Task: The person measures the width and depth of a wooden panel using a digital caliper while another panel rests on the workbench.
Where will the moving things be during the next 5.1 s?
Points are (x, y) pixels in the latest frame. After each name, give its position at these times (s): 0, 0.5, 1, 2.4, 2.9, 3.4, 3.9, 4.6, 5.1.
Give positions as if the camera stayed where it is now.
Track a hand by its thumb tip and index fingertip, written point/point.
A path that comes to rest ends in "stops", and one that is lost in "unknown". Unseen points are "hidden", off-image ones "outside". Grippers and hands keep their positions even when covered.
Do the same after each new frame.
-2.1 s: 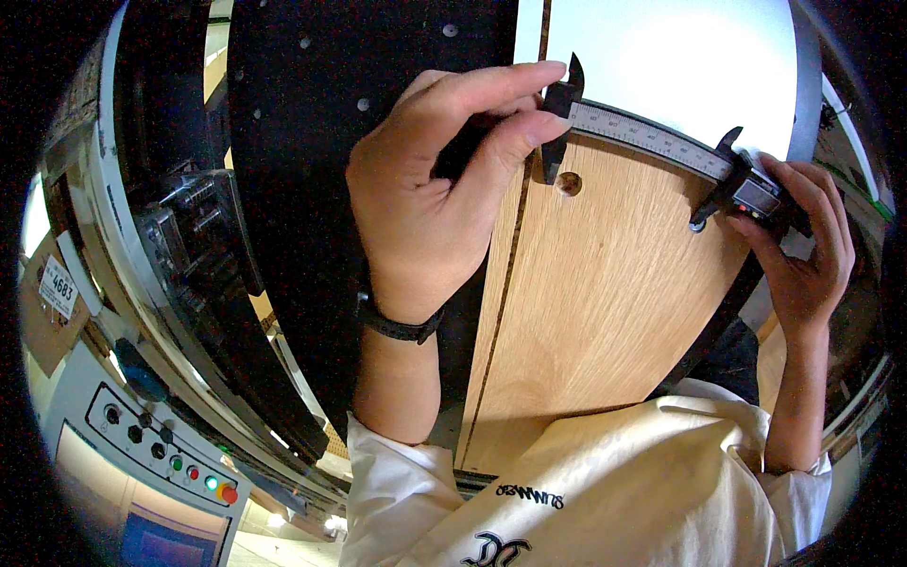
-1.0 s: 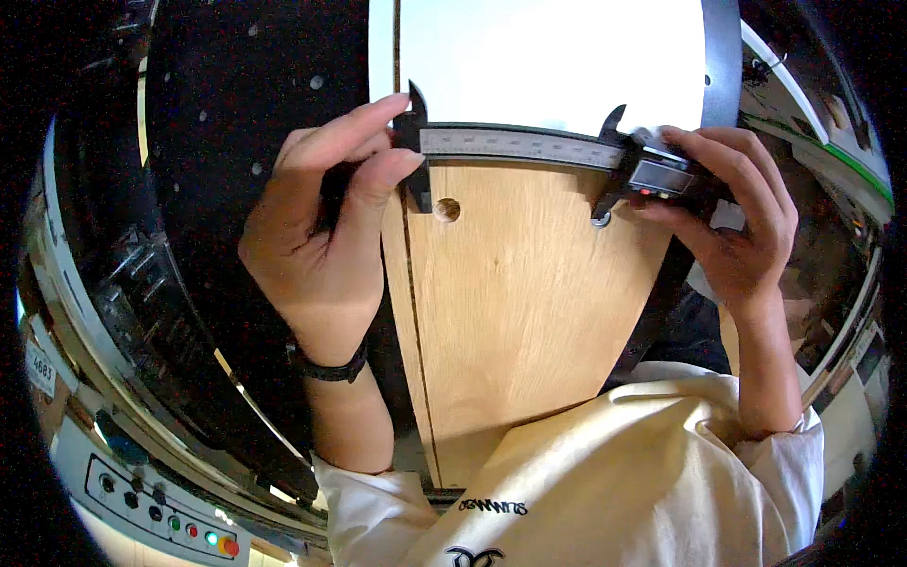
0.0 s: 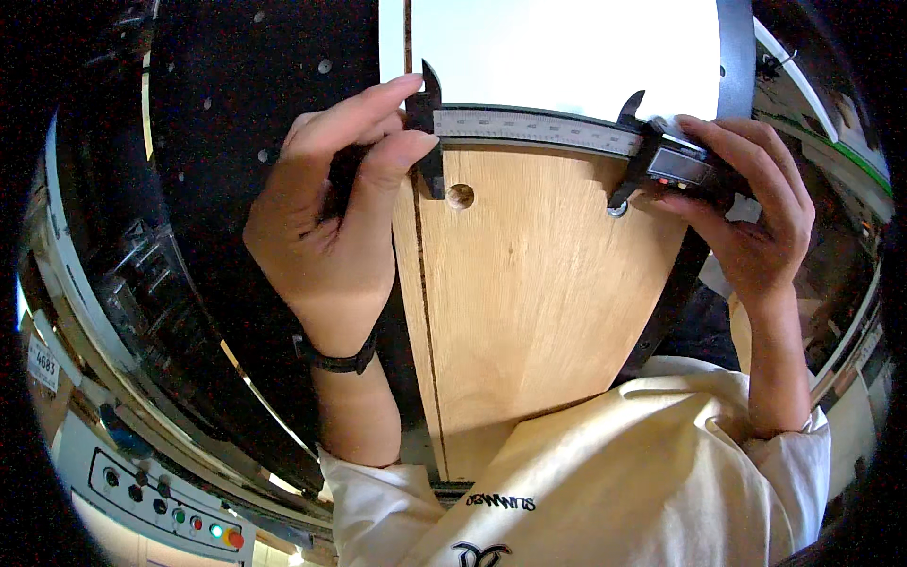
left hand: (419, 138)/(389, 90) (417, 139)/(385, 90) (430, 138)/(409, 88) (436, 141)/(413, 94) (433, 141)/(409, 93) (430, 139)/(400, 90) (432, 139)/(408, 90) stops
right hand: (673, 204)/(692, 122) (675, 198)/(690, 121) (684, 191)/(697, 122) (690, 186)/(703, 126) (691, 189)/(700, 123) (683, 201)/(699, 124) (687, 202)/(704, 123) (683, 186)/(693, 118) (686, 180)/(694, 119)

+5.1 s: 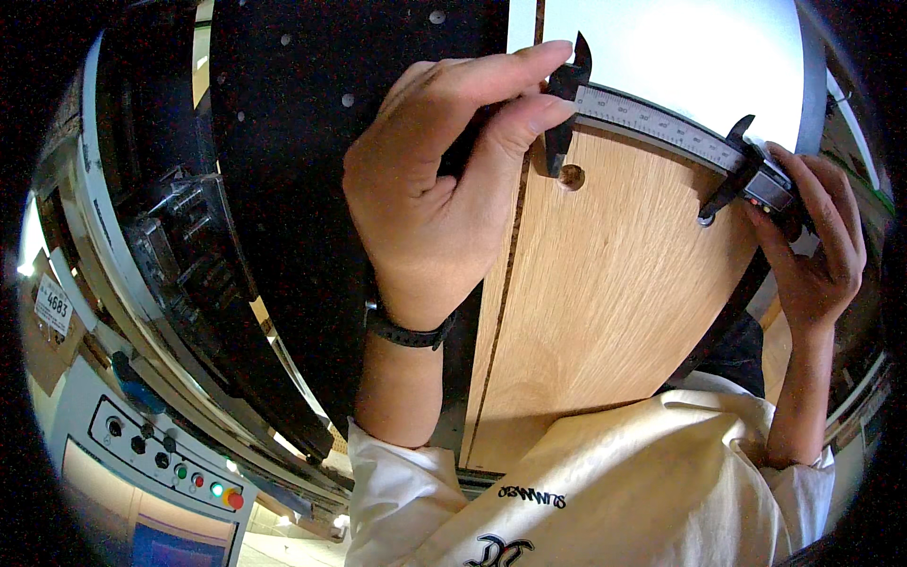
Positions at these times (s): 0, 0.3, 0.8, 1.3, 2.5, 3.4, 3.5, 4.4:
digital caliper: (675, 132) (675, 132) (674, 133) (668, 131) (649, 132) (620, 145) (624, 143) (658, 117)
left hand: (545, 105)/(538, 65) (545, 105)/(540, 63) (548, 110)/(537, 67) (539, 111)/(523, 66) (514, 117)/(486, 65) (541, 155)/(487, 52) (544, 154)/(488, 47) (546, 149)/(498, 44)
right hand: (759, 205)/(777, 151) (760, 206)/(776, 152) (759, 207)/(777, 152) (744, 220)/(771, 150) (742, 220)/(771, 146) (661, 218)/(668, 95) (659, 218)/(668, 94) (682, 197)/(703, 71)

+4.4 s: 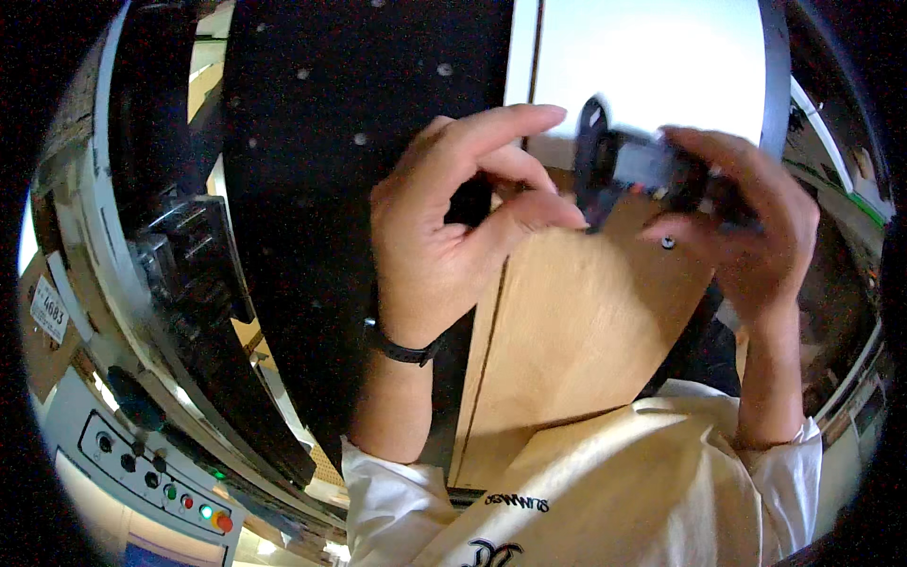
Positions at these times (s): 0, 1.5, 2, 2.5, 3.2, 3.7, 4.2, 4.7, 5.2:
digital caliper: (645, 164) (770, 263) (741, 231) (726, 264) (719, 271) (707, 294) (703, 295) (711, 291) (718, 287)
left hand: (556, 192)/(526, 102) (648, 316)/(635, 273) (694, 244)/(705, 183) (661, 248)/(683, 200) (648, 268)/(655, 198) (628, 301)/(647, 240) (634, 302)/(655, 253) (646, 289)/(667, 241) (653, 282)/(681, 234)
right hand: (661, 229)/(684, 127) (767, 286)/(781, 248) (763, 267)/(776, 230) (757, 312)/(772, 283) (746, 324)/(765, 290) (737, 341)/(757, 305) (729, 351)/(754, 311) (730, 353)/(756, 311) (733, 346)/(759, 305)

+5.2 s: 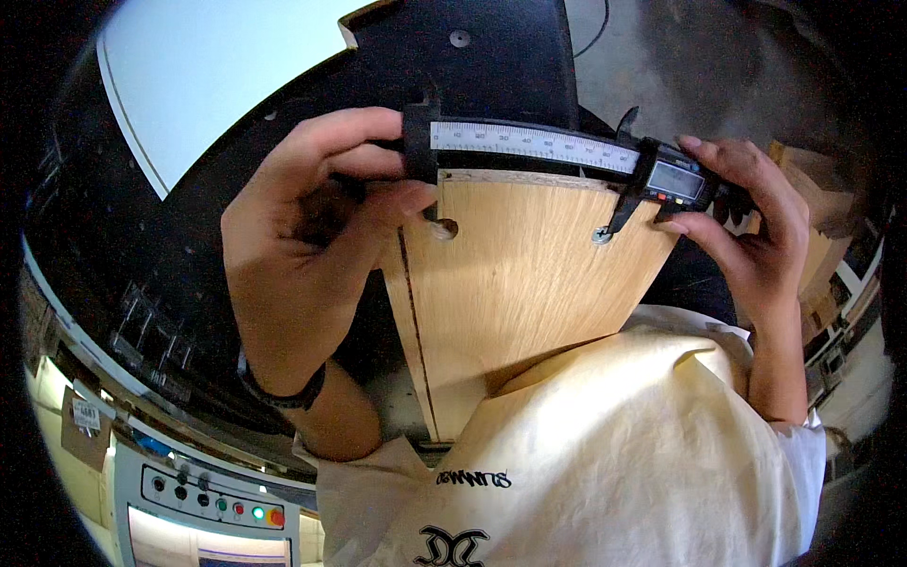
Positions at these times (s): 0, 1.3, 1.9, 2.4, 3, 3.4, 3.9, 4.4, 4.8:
left hand: (404, 198)/(387, 118) (419, 193)/(403, 130) (418, 193)/(403, 132) (419, 191)/(404, 130) (424, 196)/(405, 132) (421, 195)/(404, 134) (421, 197)/(404, 135) (402, 198)/(392, 132) (397, 202)/(384, 134)

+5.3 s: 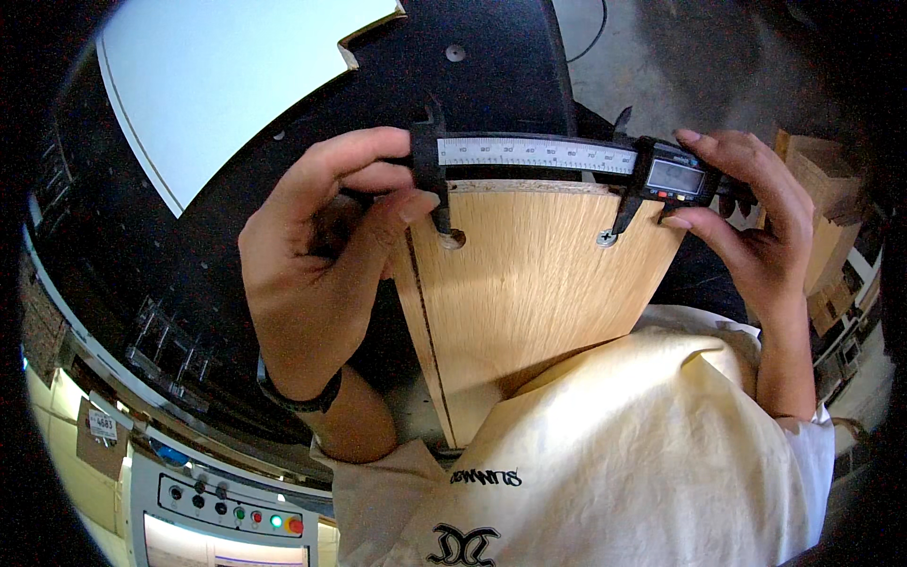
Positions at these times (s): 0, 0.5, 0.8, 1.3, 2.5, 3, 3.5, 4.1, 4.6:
digital caliper: (561, 155) (563, 154) (559, 153) (561, 152) (548, 157) (656, 155) (594, 169) (549, 159) (545, 149)
left hand: (403, 200)/(391, 139) (409, 202)/(394, 135) (413, 202)/(397, 136) (420, 197)/(403, 139) (412, 200)/(392, 144) (534, 191)/(530, 142) (551, 225)/(532, 178) (535, 213)/(516, 158) (530, 207)/(511, 152)
right hand: (677, 221)/(694, 145) (677, 218)/(694, 143) (676, 218)/(692, 145) (680, 222)/(701, 145) (666, 218)/(684, 151) (682, 231)/(700, 116) (616, 255)/(653, 118) (581, 236)/(603, 105) (577, 227)/(597, 91)

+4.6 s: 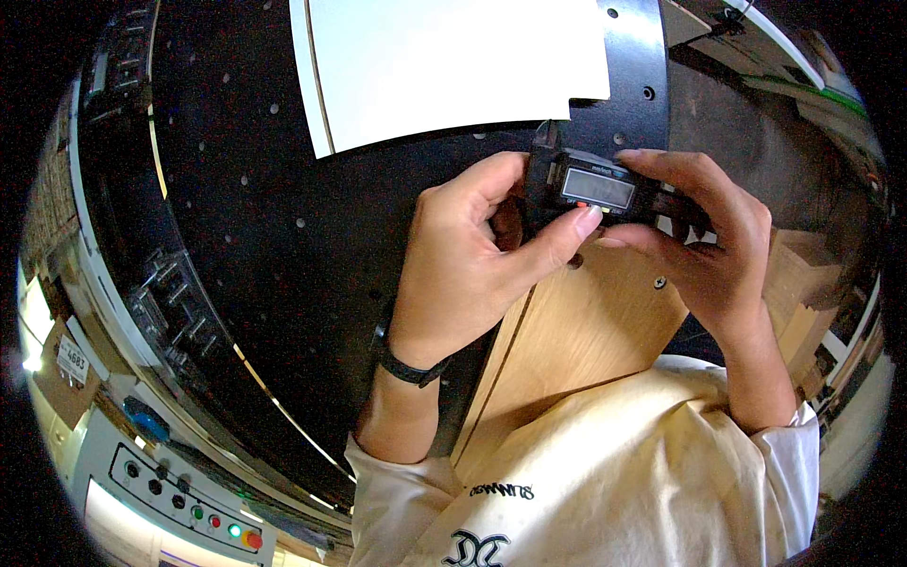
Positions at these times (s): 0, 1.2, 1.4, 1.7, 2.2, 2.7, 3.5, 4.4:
digital caliper: (597, 187) (636, 206) (636, 214) (637, 214) (637, 216) (636, 212) (644, 209) (646, 208)
left hand: (581, 223)/(571, 188) (554, 196)/(545, 142) (553, 205)/(545, 143) (545, 206)/(544, 147) (544, 232)/(543, 151) (543, 232)/(558, 149) (555, 228)/(570, 148) (548, 238)/(575, 158)
right hand: (610, 237)/(633, 157) (699, 261)/(714, 219) (700, 264)/(715, 221) (700, 268)/(718, 224) (698, 268)/(718, 219) (700, 274)/(721, 222) (705, 272)/(727, 221) (710, 271)/(734, 216)

